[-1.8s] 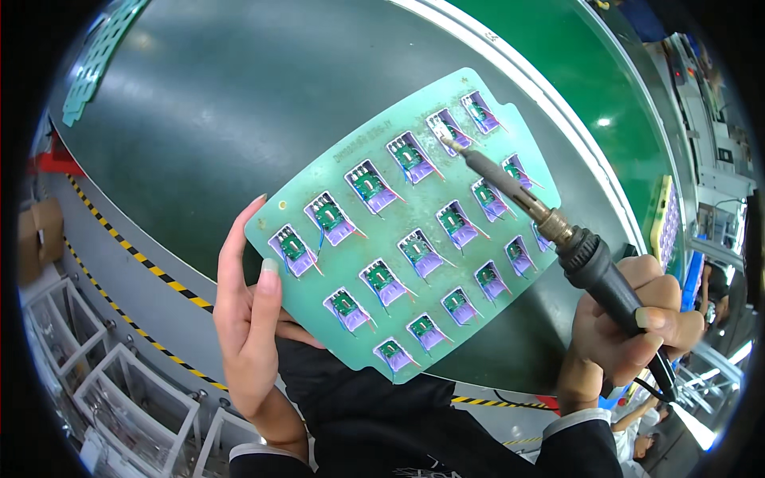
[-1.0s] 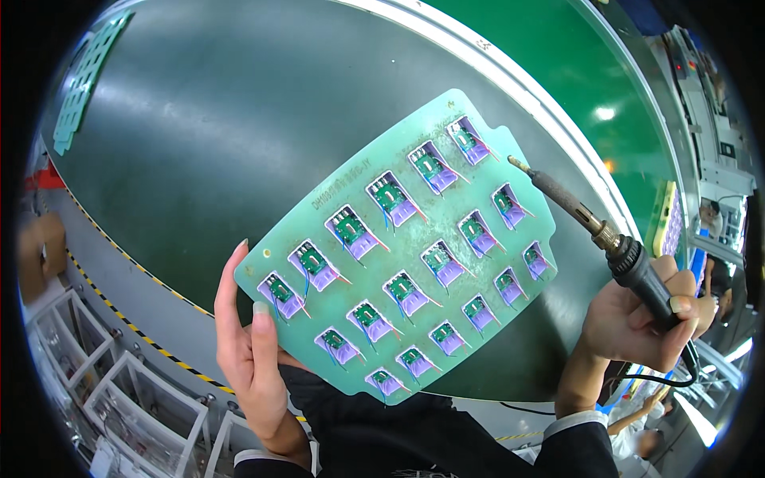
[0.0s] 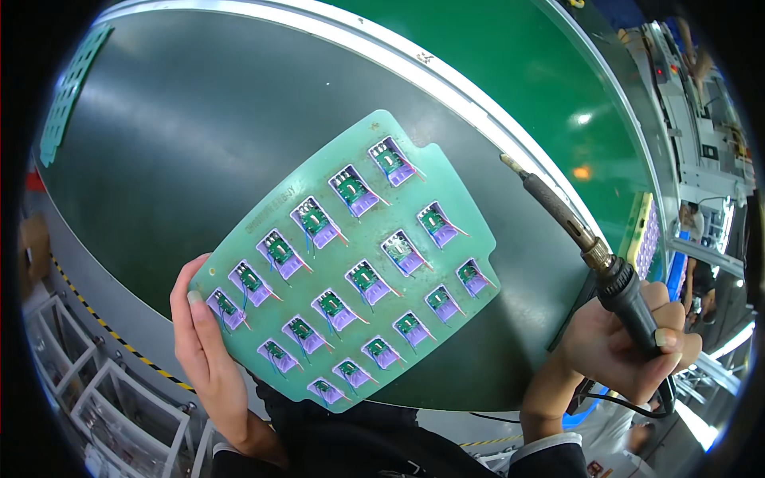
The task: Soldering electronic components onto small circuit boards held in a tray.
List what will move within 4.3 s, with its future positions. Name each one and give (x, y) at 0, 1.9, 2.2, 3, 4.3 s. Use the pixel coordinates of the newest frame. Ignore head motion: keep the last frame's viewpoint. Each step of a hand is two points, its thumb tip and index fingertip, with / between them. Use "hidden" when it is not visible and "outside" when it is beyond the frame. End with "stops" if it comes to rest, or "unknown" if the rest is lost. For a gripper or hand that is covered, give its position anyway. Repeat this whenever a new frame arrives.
green tray of small circuit boards: (355, 270) (349, 265) (352, 267) (361, 282) (326, 294)
black-handled soldering iron: (611, 272) (626, 249) (631, 241) (640, 240) (657, 269)
left hand: (194, 297)/(206, 264) (185, 275)/(198, 240) (188, 274)/(198, 239) (195, 275)/(209, 237) (196, 279)/(212, 240)
right hand: (664, 358)/(661, 341) (692, 351)/(676, 336) (701, 349)/(675, 335) (688, 334)/(658, 336) (699, 358)/(677, 354)

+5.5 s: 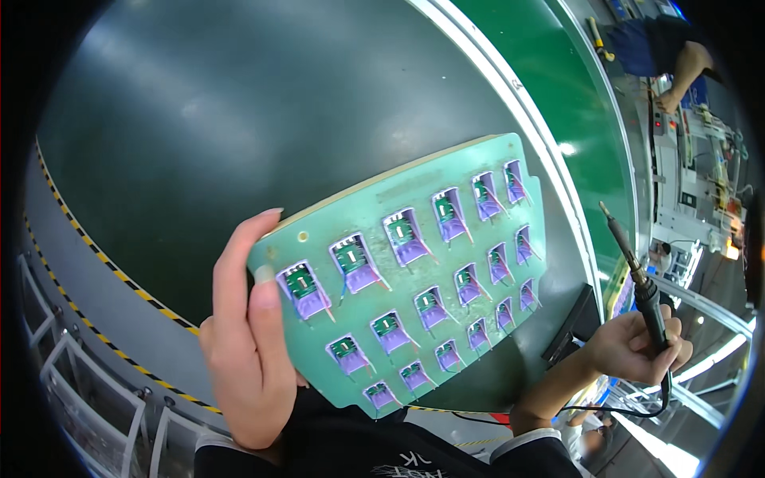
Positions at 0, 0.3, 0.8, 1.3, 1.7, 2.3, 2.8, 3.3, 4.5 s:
green tray of small circuit boards: (439, 284) (442, 279) (439, 281) (425, 280) (417, 281) (408, 268) (409, 277) (418, 274) (422, 274)
black-handled soldering iron: (644, 289) (643, 289) (644, 289) (642, 284) (649, 291) (635, 285) (578, 259) (568, 255) (571, 255)
left hand: (258, 278)/(264, 223) (262, 276)/(265, 219) (245, 278)/(244, 219) (234, 275)/(239, 220) (231, 270)/(238, 212) (240, 255)/(246, 202) (218, 275)/(224, 218) (234, 271)/(237, 216) (236, 272)/(236, 215)
right hand: (676, 346)/(662, 343) (677, 344)/(660, 347) (675, 345)/(663, 340) (676, 343)/(662, 340) (681, 349)/(668, 346) (673, 349)/(664, 336) (631, 341)/(625, 318) (612, 326)/(601, 305) (616, 322)/(603, 304)

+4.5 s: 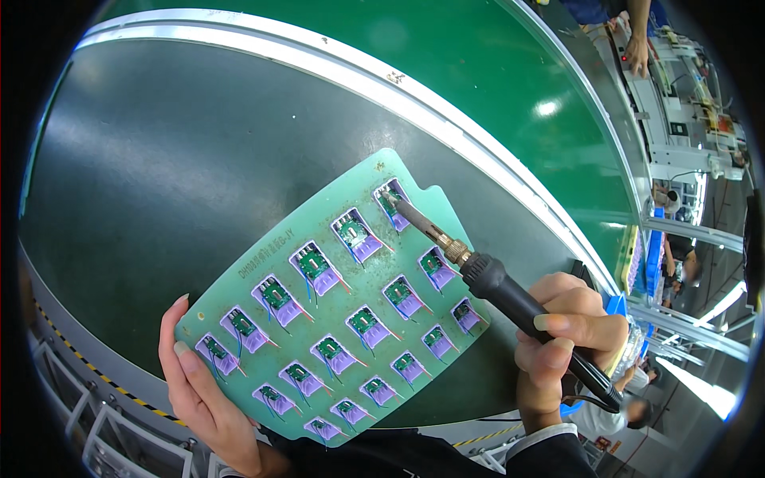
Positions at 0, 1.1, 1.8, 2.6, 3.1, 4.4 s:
green tray of small circuit boards: (342, 313) (324, 313) (325, 326) (340, 327) (321, 308) (306, 291)
black-handled soldering iron: (479, 271) (659, 254) (615, 235) (603, 229) (644, 251) (648, 307)
left hand: (176, 351)/(174, 304) (171, 343)/(174, 298) (170, 349)/(175, 311) (168, 350)/(172, 314) (172, 345)/(171, 297) (211, 364)/(172, 315)
right hand: (553, 349)/(541, 321) (704, 331)/(683, 338) (669, 292)/(662, 284) (666, 280)/(656, 271) (694, 331)/(679, 319) (688, 381)/(693, 360)

